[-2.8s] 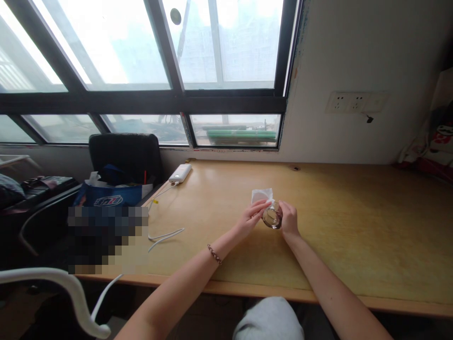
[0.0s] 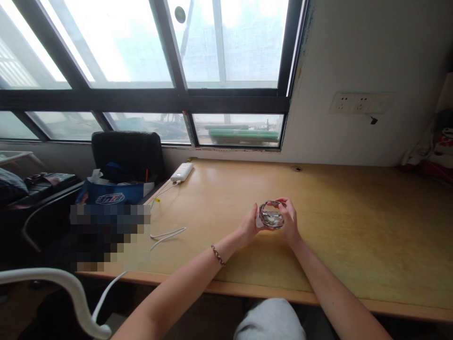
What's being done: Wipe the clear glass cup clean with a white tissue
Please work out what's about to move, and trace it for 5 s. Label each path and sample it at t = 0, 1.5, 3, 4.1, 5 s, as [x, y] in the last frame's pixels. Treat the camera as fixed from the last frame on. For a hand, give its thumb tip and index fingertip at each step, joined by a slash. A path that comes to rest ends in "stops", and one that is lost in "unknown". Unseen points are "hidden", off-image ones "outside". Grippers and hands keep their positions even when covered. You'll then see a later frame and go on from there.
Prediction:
clear glass cup: [272, 215] [269, 205] [268, 207] [261, 205] [272, 220]
white tissue: [263, 220] [253, 193] [257, 193] [244, 196] [269, 202]
left hand: [258, 203]/[274, 211] [258, 204]/[261, 193] [254, 202]/[264, 196] [271, 222]/[250, 198] [271, 245]/[275, 207]
right hand: [280, 205]/[278, 202] [265, 211]/[270, 198] [264, 214]/[273, 198] [277, 202]/[260, 198] [281, 201]/[267, 208]

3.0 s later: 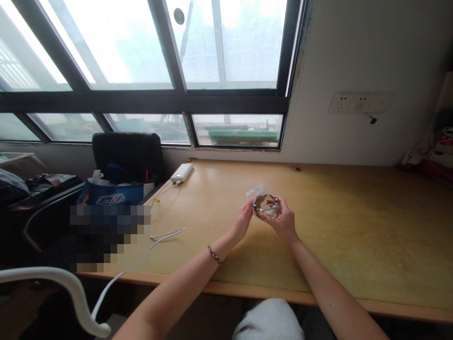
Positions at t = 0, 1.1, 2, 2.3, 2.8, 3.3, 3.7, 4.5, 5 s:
clear glass cup: [267, 207] [260, 206] [270, 220] [271, 220] [260, 206] [271, 214] [279, 204] [275, 209] [281, 203]
white tissue: [256, 194] [243, 196] [267, 202] [269, 204] [247, 195] [261, 198] stops
left hand: [253, 202]/[263, 196] [270, 222]/[249, 198] [269, 245]/[273, 208] [274, 240]/[275, 210] [269, 220]/[255, 195] [275, 235]/[270, 201] [274, 231]/[268, 199] [274, 230]/[268, 198] unknown
right hand: [263, 215]/[272, 199] [276, 202]/[258, 198] [280, 201]/[266, 209] [282, 202]/[266, 209] [273, 202]/[263, 203] [280, 202]/[273, 203] [292, 200]/[283, 197] [283, 203]/[277, 199] [295, 199]/[289, 197]

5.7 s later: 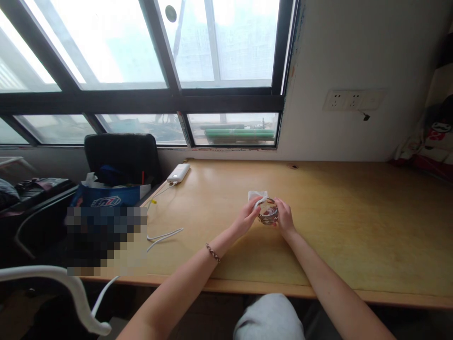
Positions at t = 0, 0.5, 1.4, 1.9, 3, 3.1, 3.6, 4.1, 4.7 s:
clear glass cup: [268, 212] [266, 213] [264, 201] [275, 201] [268, 214] [266, 216] [263, 222] [265, 222] [264, 208]
white tissue: [257, 196] [260, 200] [248, 192] [259, 201] [256, 195] [258, 194] [261, 198] [260, 198] [250, 197]
left hand: [261, 208]/[266, 199] [271, 228]/[268, 203] [265, 215]/[258, 193] [267, 220]/[271, 204] [258, 208]/[266, 201] [255, 205]/[267, 202] [259, 211]/[272, 210] [263, 215]/[271, 208] [256, 202]/[262, 197]
right hand: [276, 199]/[270, 203] [278, 196]/[263, 205] [277, 198]/[267, 197] [285, 196]/[272, 196] [276, 198]/[263, 208] [273, 199]/[261, 211] [274, 199]/[260, 213] [275, 199]/[261, 211] [273, 199]/[263, 201]

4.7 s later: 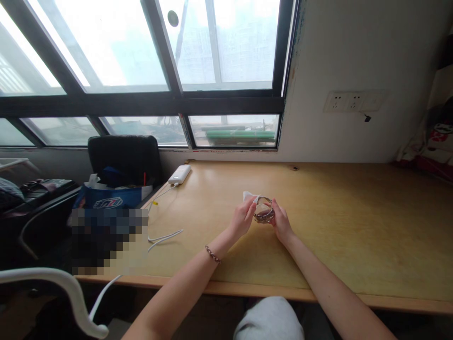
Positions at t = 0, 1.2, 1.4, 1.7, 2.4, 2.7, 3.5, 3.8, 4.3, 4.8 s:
clear glass cup: [264, 210] [268, 200] [266, 200] [270, 198] [274, 198] [272, 198] [269, 198] [268, 199] [265, 202] [261, 205]
white tissue: [250, 198] [252, 201] [253, 206] [257, 208] [260, 208] [263, 206] [250, 202] [251, 204] [253, 205] [251, 211]
left hand: [256, 204]/[262, 199] [261, 209]/[261, 199] [261, 208]/[263, 204] [265, 217]/[264, 202] [265, 222]/[269, 203] [264, 224]/[273, 206] [256, 216]/[260, 200] [256, 207]/[260, 207] stops
right hand: [274, 201]/[264, 202] [273, 202]/[272, 199] [272, 202]/[273, 200] [277, 199]/[277, 199] [281, 198]/[280, 200] [278, 200]/[278, 200] [277, 200]/[276, 200] [279, 199]/[271, 199] [276, 198]/[269, 199] [273, 200]/[273, 196]

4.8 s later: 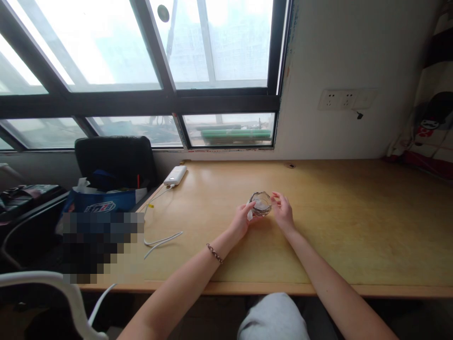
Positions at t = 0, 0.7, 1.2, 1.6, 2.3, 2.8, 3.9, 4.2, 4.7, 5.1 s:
clear glass cup: [261, 203] [287, 186] [320, 184] [321, 180] [325, 182] stops
white tissue: [251, 210] [259, 207] [257, 208] [257, 206] [262, 205] [263, 207] [266, 208] stops
left hand: [255, 202]/[260, 203] [258, 206]/[262, 207] [255, 203]/[258, 205] [256, 204]/[259, 204] [257, 206]/[259, 206] [257, 205]/[260, 209] [260, 218]/[262, 198] [253, 202]/[262, 205] [259, 206]/[257, 208] [260, 207]/[260, 211]
right hand: [273, 198]/[272, 194] [287, 193]/[286, 189] [320, 189]/[320, 186] [322, 188]/[322, 183] [271, 204]/[269, 204] [274, 203]/[269, 203] [280, 207]/[274, 204] [280, 208]/[275, 207] [275, 205]/[275, 194] [275, 204]/[274, 195]

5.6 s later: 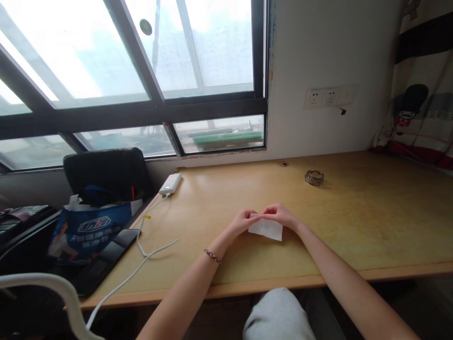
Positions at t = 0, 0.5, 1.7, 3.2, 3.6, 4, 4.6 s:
white tissue: [266, 228] [261, 214] [262, 208] [267, 210] [267, 210] [266, 208] [260, 199]
left hand: [261, 217]/[261, 221] [254, 207]/[256, 211] [265, 223]/[269, 213] [266, 229]/[273, 227] [265, 227]/[271, 228] [261, 222]/[266, 226] [249, 207]/[251, 208]
right hand: [264, 217]/[263, 219] [268, 206]/[268, 207] [270, 202]/[255, 207] [282, 191]/[267, 194] [283, 190]/[267, 194] [284, 190]/[269, 193] [283, 190]/[270, 189]

